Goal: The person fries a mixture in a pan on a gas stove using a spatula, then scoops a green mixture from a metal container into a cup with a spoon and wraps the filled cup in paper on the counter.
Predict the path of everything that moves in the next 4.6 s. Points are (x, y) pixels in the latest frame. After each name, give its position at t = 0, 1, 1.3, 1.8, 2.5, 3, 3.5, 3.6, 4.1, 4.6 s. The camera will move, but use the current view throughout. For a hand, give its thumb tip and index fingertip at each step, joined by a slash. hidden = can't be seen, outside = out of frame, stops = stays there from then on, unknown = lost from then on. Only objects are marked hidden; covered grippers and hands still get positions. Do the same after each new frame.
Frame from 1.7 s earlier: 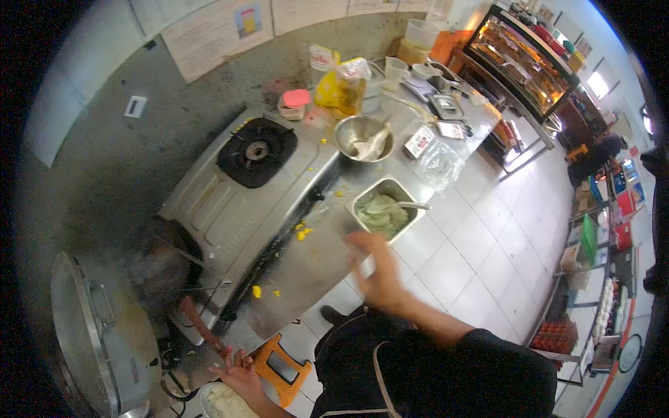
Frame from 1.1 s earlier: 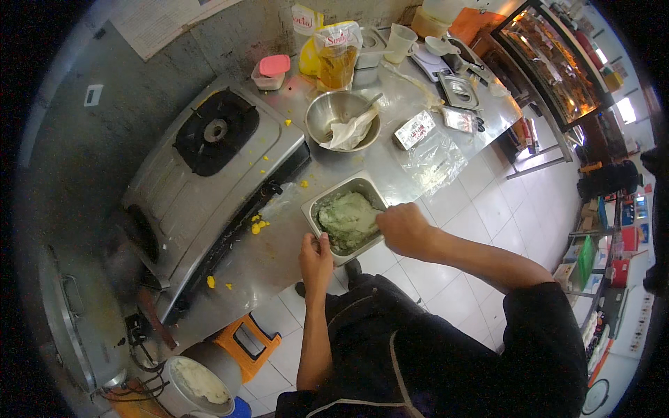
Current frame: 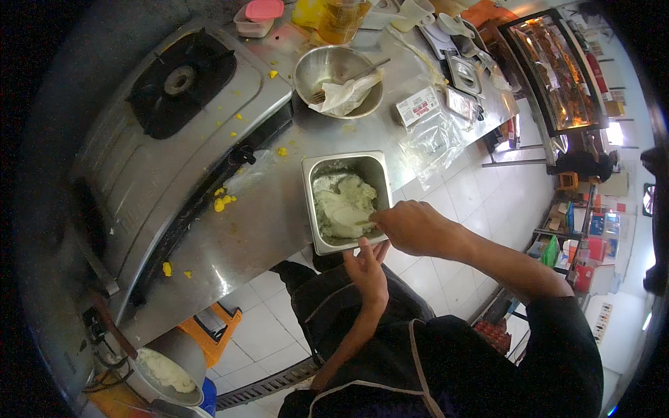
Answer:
square metal container of green mixture: (347, 202) (342, 207) (343, 206) (342, 205) (325, 220) (325, 214) (326, 218) (328, 222) (328, 222) (338, 216)
white plastic spoon: (358, 217) (360, 213) (347, 185) (349, 205) (332, 197) (324, 201) (327, 213) (329, 212) (333, 223) (351, 233)
left hand: (362, 238)/(361, 237) (362, 236)/(359, 233) (361, 238)/(359, 233) (359, 240)/(357, 233) (297, 234)/(305, 241) (298, 219)/(302, 228) (294, 217)/(299, 226) (295, 215)/(299, 226) (293, 198)/(292, 211) (305, 193)/(300, 207)
right hand: (384, 235)/(380, 225) (384, 226)/(386, 223) (373, 198)/(374, 198) (372, 203)/(378, 205) (356, 210)/(357, 203) (356, 210)/(352, 206) (358, 223)/(353, 216) (358, 214)/(357, 209) (365, 222)/(358, 220) (385, 237)/(377, 233)

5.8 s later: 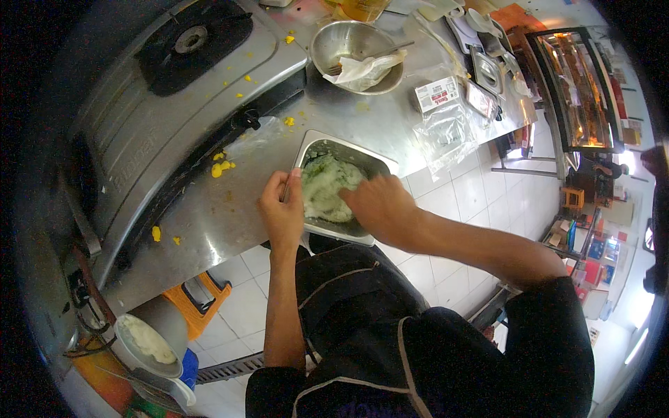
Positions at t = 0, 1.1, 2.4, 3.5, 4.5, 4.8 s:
square metal container of green mixture: (342, 188) (327, 174) (336, 165) (323, 182) (172, 310) (172, 310)
white plastic spoon: (334, 194) (330, 181) (336, 171) (334, 165) hidden hidden
metal tongs: (83, 225) (83, 225) (83, 225) (83, 225) (70, 209) (53, 218)
left hand: (296, 172)/(294, 187) (278, 173)/(284, 187) (338, 213)/(336, 211) (337, 217)/(340, 215) (109, 291)/(125, 277) (108, 293)/(125, 277)
right hand: (362, 207)/(358, 200) (352, 172)/(347, 169) (364, 176)/(366, 177) (361, 150)/(359, 121) (96, 225)/(101, 180) (90, 216)/(59, 180)

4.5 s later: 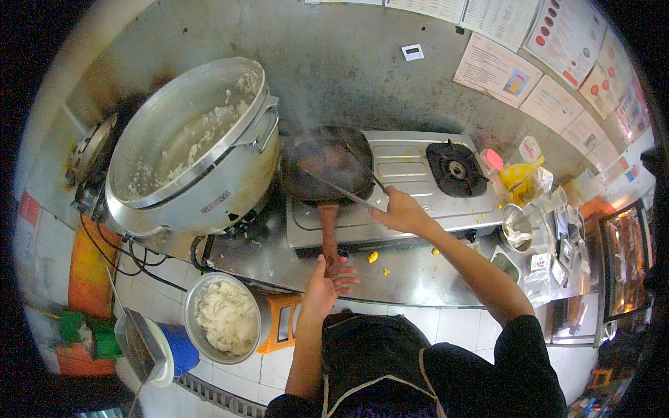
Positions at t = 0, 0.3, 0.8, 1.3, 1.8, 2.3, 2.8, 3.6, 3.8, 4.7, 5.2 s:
metal tongs: (353, 183) (374, 176) (356, 179) (347, 180) (381, 187) (378, 186) (381, 198) (366, 168) (374, 165) (369, 173) (358, 177)
brown meat patty: (337, 157) (337, 157) (337, 157) (337, 157) (322, 153) (325, 152) (330, 156) (327, 145) (327, 137) (319, 150) (314, 165)
brown meat patty: (310, 165) (310, 165) (310, 165) (302, 152) (305, 158) (307, 163) (310, 168) stops
right hand: (371, 214)/(389, 196) (407, 210)/(409, 172) (398, 217)/(386, 182) (382, 205)/(375, 183) (420, 210)/(421, 221) (417, 216)/(418, 216) (428, 227)/(419, 194) (400, 193)/(393, 170) (403, 190)/(402, 185) (408, 201)/(401, 178) (407, 207)/(391, 172)

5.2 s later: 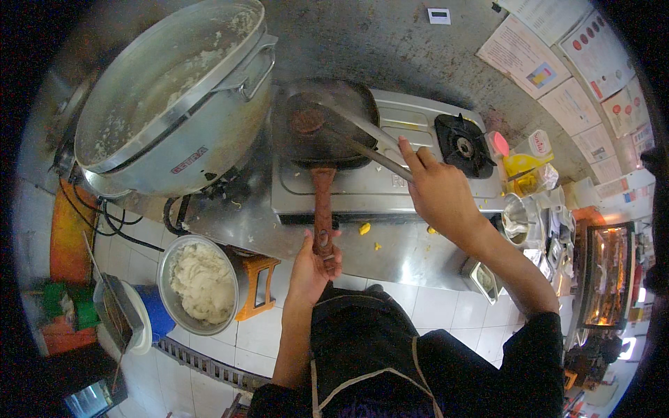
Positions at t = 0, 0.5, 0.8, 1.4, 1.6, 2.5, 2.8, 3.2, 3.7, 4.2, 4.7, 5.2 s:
metal tongs: (366, 140) (406, 158) (416, 157) (375, 135) (367, 141) (339, 140) (337, 127) (342, 131) (378, 134) (350, 130) (339, 135) (371, 138)
brown meat patty: (306, 118) (306, 118) (306, 118) (306, 118) (306, 118) (305, 104) (305, 96) (308, 99) (308, 99) (308, 99) (304, 97) (342, 98)
left hand: (305, 230)/(338, 235) (332, 234)/(329, 238) (333, 228)/(327, 226) (299, 241)/(324, 240) (314, 231)/(333, 235) (315, 232)/(334, 237) (314, 232)/(334, 237) (313, 233)/(333, 237) stops
right hand: (418, 183)/(405, 140) (443, 199)/(444, 150) (452, 206)/(459, 160) (422, 188)/(413, 144) (414, 201)/(407, 152) (375, 193)/(369, 150) (371, 180)/(365, 138) (370, 181)/(375, 140) (406, 160)/(398, 169) (368, 149)/(359, 165) (348, 141)/(344, 154) (390, 178)/(398, 176)

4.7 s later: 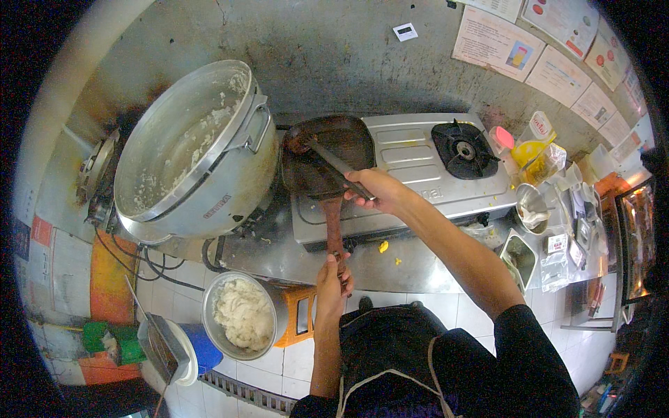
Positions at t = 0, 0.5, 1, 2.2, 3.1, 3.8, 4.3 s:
metal tongs: (337, 167) (366, 164) (374, 171) (369, 145) (370, 171) (371, 173) (421, 168)
brown meat patty: (299, 142) (330, 136) (340, 134) (323, 96) (338, 126) (333, 125) (405, 94)
left hand: (329, 254)/(349, 256) (327, 256)/(348, 256) (327, 256)/(347, 257) (322, 254)/(347, 256) (312, 282)/(345, 285) (326, 287)/(356, 297) (359, 295)/(380, 313)
right hand: (345, 171)/(345, 183) (389, 196)/(398, 193) (398, 203)/(407, 197) (405, 196)/(415, 186) (396, 215)/(405, 204) (395, 211)/(394, 215) (444, 230)/(438, 235)

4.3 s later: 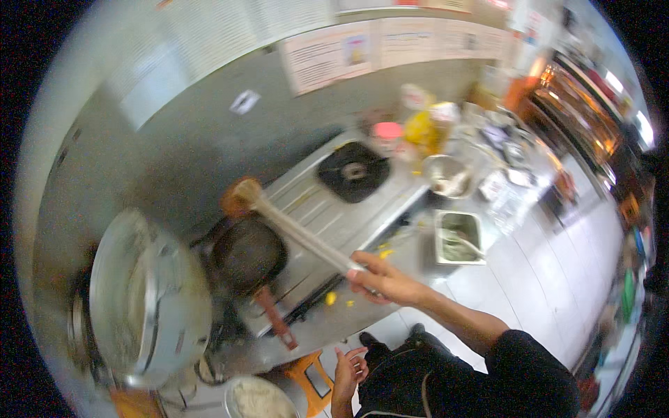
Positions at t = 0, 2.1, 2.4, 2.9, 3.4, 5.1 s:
metal tongs: (301, 234) (635, 210) (626, 176) (587, 119) (591, 118) (572, 273)
brown meat patty: (240, 195) (639, 193) (628, 161) (589, 110) (588, 110) hidden
right hand: (349, 274)/(351, 277) (636, 219)/(635, 221) (628, 184)/(627, 186) (589, 123)/(589, 125) (594, 121)/(593, 123) (585, 276)/(583, 268)

